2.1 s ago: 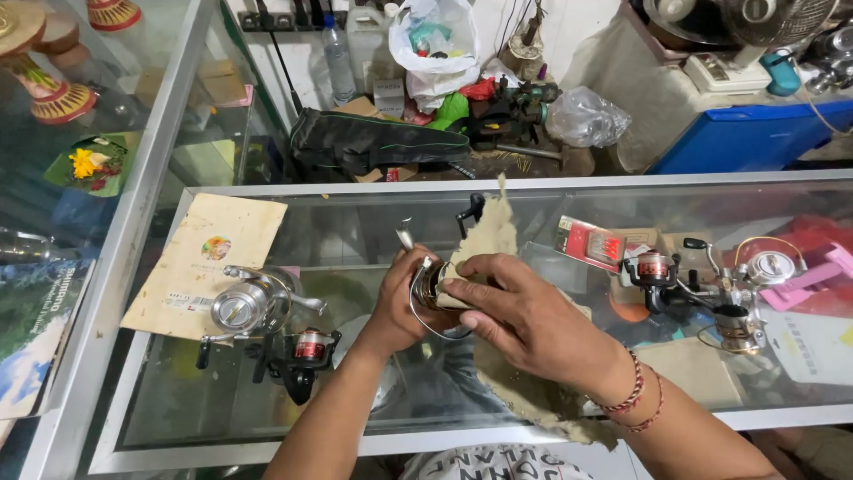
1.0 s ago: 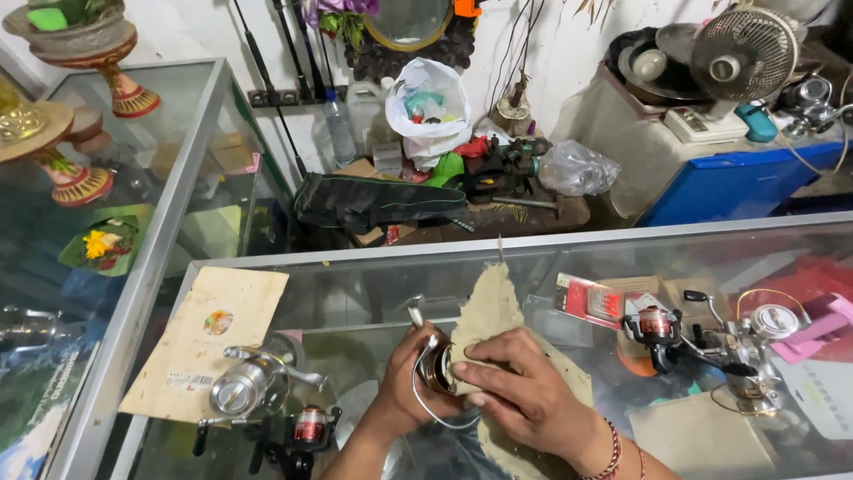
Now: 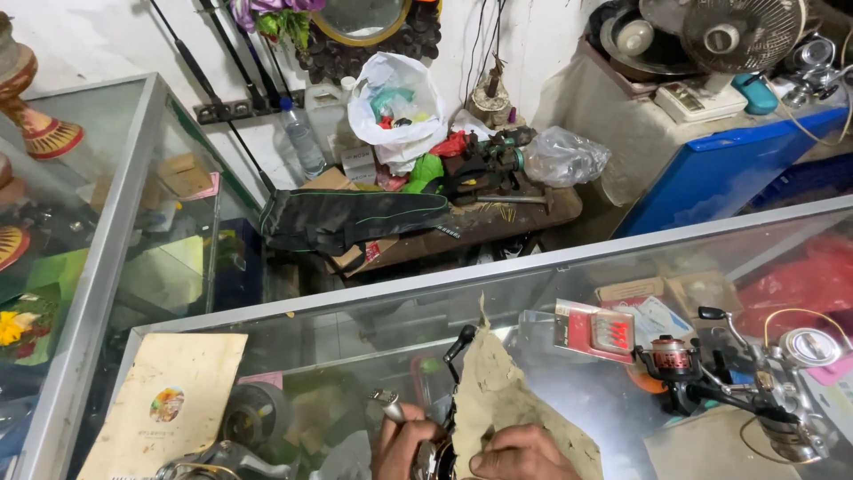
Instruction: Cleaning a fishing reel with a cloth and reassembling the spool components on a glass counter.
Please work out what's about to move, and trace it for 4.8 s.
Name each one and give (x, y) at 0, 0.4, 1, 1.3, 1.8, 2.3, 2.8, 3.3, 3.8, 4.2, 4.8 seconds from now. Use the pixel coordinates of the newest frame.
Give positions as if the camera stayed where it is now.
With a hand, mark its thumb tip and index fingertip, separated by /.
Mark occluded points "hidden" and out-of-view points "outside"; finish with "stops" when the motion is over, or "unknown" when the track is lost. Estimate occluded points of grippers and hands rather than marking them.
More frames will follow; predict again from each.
silver reel with black-gold spool: (433, 461) (433, 469) outside (457, 476) (455, 469) (392, 428) (376, 422) (376, 412) (384, 401) (361, 412) (371, 444)
tattered beige cloth: (509, 407) (506, 424) outside outside outside outside outside outside outside outside outside
left hand: (456, 463)/(447, 444) (437, 437)/(451, 450) outside/(476, 474) outside/(445, 417) outside/(464, 437) (423, 467)/(405, 408) (414, 455)/(381, 398) (410, 441)/(378, 391) (407, 438)/(390, 372) (378, 446)/(375, 388) outside/(388, 417)
right hand: (463, 471)/(469, 464) outside outside outside (573, 461)/(553, 431) (538, 462)/(542, 413) outside (528, 471)/outside outside/(455, 459) outside/(478, 419) (574, 437)/(570, 417)

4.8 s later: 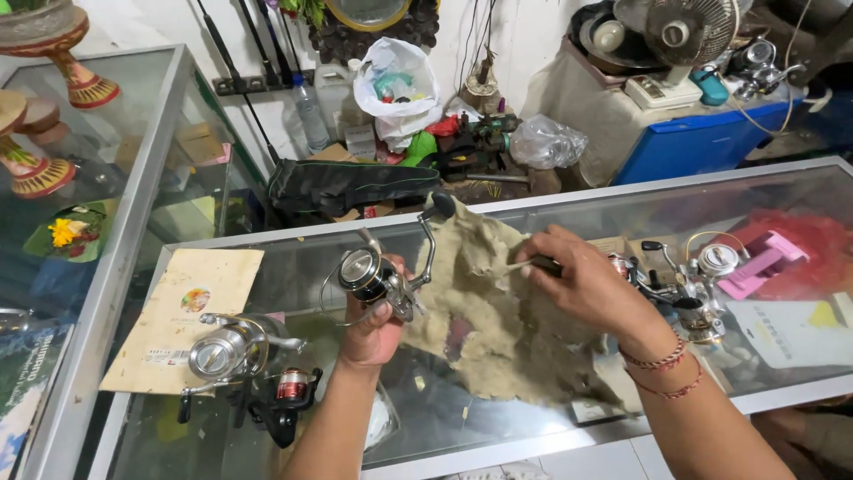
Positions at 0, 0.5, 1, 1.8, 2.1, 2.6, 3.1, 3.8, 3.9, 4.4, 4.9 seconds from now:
silver reel with black-gold spool: (372, 279) (405, 299) (411, 304) (412, 304) (395, 301) (417, 315) (417, 311) (415, 298) (430, 308) (434, 315) (430, 307)
tattered beige cloth: (500, 313) (466, 370) (464, 363) (469, 350) (477, 352) (485, 341) (482, 346) (462, 355) (471, 356) (467, 356) (465, 368)
left hand: (386, 306)/(385, 266) (424, 332)/(415, 279) (432, 341)/(424, 292) (434, 345)/(424, 296) (412, 343)/(412, 292) (434, 350)/(423, 302) (432, 352)/(428, 301) (432, 325)/(423, 290) (446, 336)/(426, 295) (449, 340)/(433, 301) (449, 338)/(433, 293)
right hand: (523, 277)/(520, 265) (466, 262)/(457, 253) (459, 258)/(451, 265) (466, 252)/(458, 260) (478, 261)/(470, 256) (481, 245)/(474, 238) (504, 238)/(496, 260) (466, 265)/(450, 274) (458, 270)/(448, 282) (465, 257)/(465, 279) (462, 247)/(454, 269)

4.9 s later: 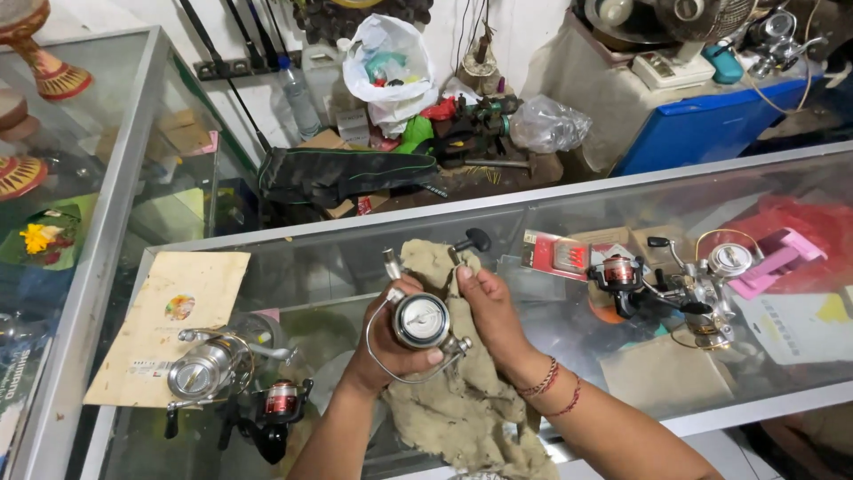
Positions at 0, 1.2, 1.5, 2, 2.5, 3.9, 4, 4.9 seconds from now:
silver reel with black-gold spool: (422, 323) (413, 327) (398, 310) (398, 316) (376, 303) (391, 225) (390, 223) (387, 262)
tattered beige cloth: (460, 387) (455, 381) (441, 404) (429, 390) (442, 397) (502, 284) (479, 260) (463, 345)
left hand: (442, 357)/(425, 307) (429, 359)/(416, 323) (425, 347)/(410, 307) (423, 355)/(409, 304) (400, 337)/(385, 284) (389, 259)/(415, 209) (390, 253)/(430, 191) (401, 291)/(393, 245)
right hand: (457, 255)/(448, 279) (457, 282)/(458, 305) (431, 281)/(424, 299) (444, 276)/(427, 267) (441, 305)/(424, 308) (508, 234)/(499, 203) (475, 253)/(463, 219) (478, 308)/(465, 285)

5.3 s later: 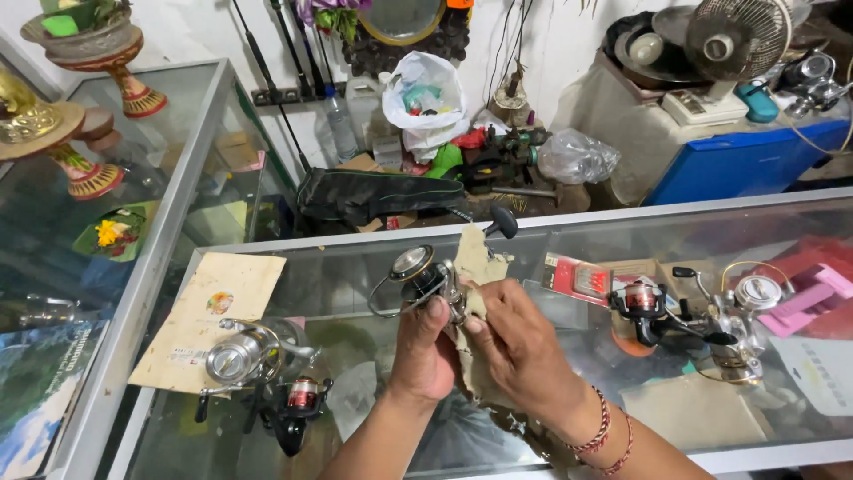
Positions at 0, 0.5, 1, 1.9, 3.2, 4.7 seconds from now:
silver reel with black-gold spool: (425, 277) (420, 323) (409, 341) (411, 341) (418, 327) (583, 317)
tattered beige cloth: (480, 333) (479, 298) (512, 319) (511, 322) (531, 359) (594, 387)
left hand: (443, 302)/(460, 276) (443, 367)/(413, 295) (426, 382)/(408, 308) (416, 392)/(428, 334) (445, 358)/(421, 318) (605, 345)/(564, 303)
right hand: (469, 324)/(459, 288) (472, 338)/(456, 313) (526, 289)/(512, 274) (516, 280)/(500, 279) (508, 332)/(479, 331) (604, 437)/(572, 431)

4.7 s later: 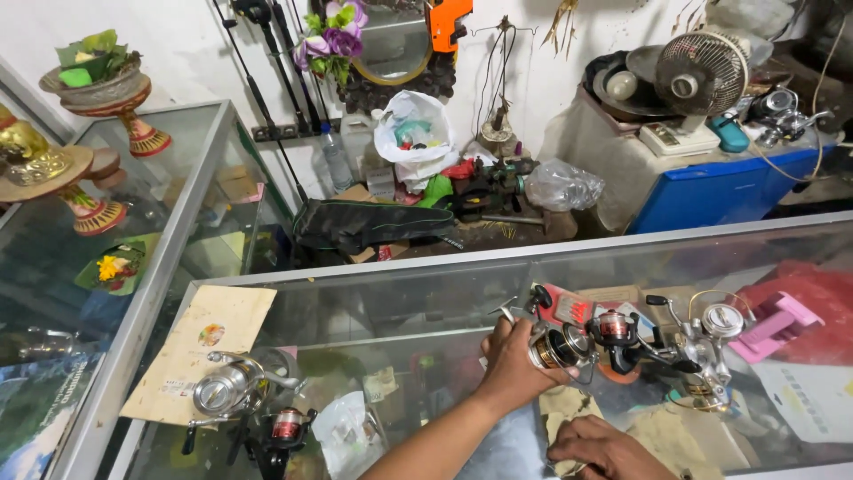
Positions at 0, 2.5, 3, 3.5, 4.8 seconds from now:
silver reel with black-gold spool: (557, 347) (574, 350) stops
tattered beige cloth: (573, 416) (517, 420) stops
black reel with red spool: (281, 435) (281, 435) (281, 435) (281, 435) (344, 397)
left hand: (575, 375)/(539, 333) (511, 427)/(515, 442) unknown
right hand: (574, 467)/(548, 460) (575, 446)/(553, 414) (494, 437)/(472, 432) (490, 437)/(467, 422) (488, 396)/(470, 375)

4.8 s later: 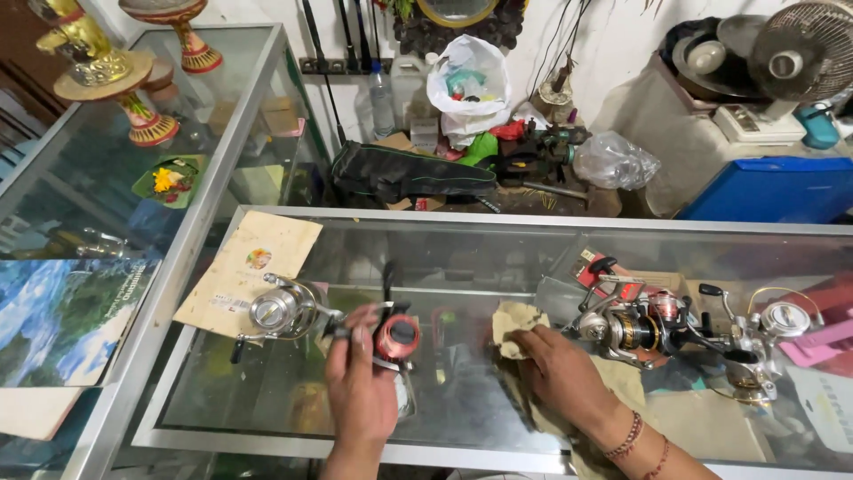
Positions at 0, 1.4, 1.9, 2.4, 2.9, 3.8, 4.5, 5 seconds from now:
black reel with red spool: (393, 336) (462, 291) (463, 291) (457, 284) (440, 277) stops
left hand: (361, 333)/(372, 321) (467, 299)/(466, 267) (482, 318)/(468, 269) (473, 298)/(450, 256) (463, 295)/(436, 254) (459, 290)/(432, 254) (455, 287)/(428, 252) (462, 294)/(434, 256)
right hand: (526, 357)/(510, 335) (488, 284)/(479, 280) (487, 298)/(483, 285) (484, 285)/(484, 285) (465, 269)/(466, 264) (462, 277)/(461, 267) (456, 280)/(460, 272) (463, 278)/(465, 273)

